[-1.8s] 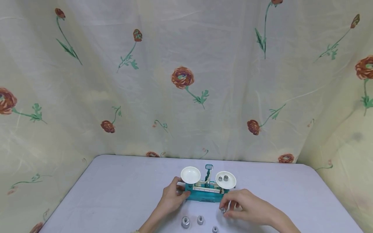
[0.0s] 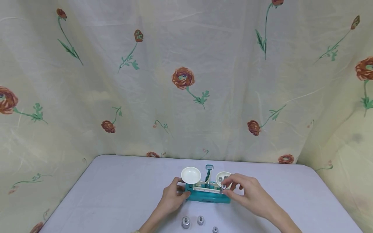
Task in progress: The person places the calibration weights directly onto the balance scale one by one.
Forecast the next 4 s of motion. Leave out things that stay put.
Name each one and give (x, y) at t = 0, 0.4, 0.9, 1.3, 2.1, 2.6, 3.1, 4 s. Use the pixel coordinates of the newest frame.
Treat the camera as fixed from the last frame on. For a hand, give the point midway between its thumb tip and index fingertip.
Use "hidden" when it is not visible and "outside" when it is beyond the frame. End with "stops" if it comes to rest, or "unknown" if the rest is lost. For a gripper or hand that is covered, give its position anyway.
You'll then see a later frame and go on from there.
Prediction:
right hand: (224, 184) (224, 180) stops

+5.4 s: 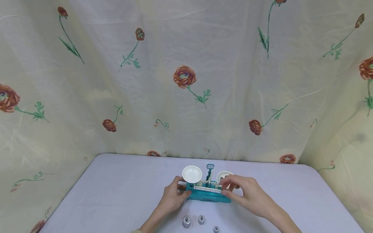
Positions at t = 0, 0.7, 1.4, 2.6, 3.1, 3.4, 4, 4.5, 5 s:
right hand: (223, 184) (220, 194) (220, 199) (216, 214) (216, 218) (216, 220) stops

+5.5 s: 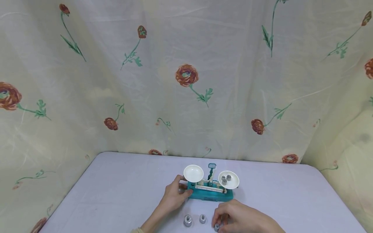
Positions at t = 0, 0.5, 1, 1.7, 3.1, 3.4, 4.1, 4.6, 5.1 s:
small silver calibration weight: (217, 227) (217, 221) (217, 219) (218, 209) (225, 189) (226, 184) (229, 180) stops
right hand: (217, 219) (217, 214) (217, 212) (219, 203) (225, 186) (227, 181) (231, 177) stops

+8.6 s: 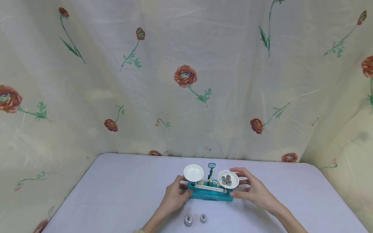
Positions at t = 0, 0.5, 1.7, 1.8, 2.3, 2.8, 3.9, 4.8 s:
left hand: (195, 180) (195, 180) (191, 183) (192, 185) (196, 198) (199, 206) (195, 215) (195, 214)
right hand: (231, 176) (231, 182) (232, 185) stops

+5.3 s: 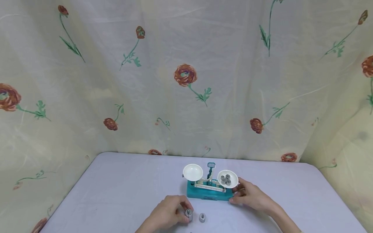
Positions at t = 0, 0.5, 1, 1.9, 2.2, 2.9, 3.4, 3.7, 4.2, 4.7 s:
large silver calibration weight: (189, 215) (184, 207) (182, 200) (180, 181) (182, 175) (187, 169) stops
left hand: (195, 209) (191, 202) (189, 194) (189, 178) (190, 172) (194, 166) stops

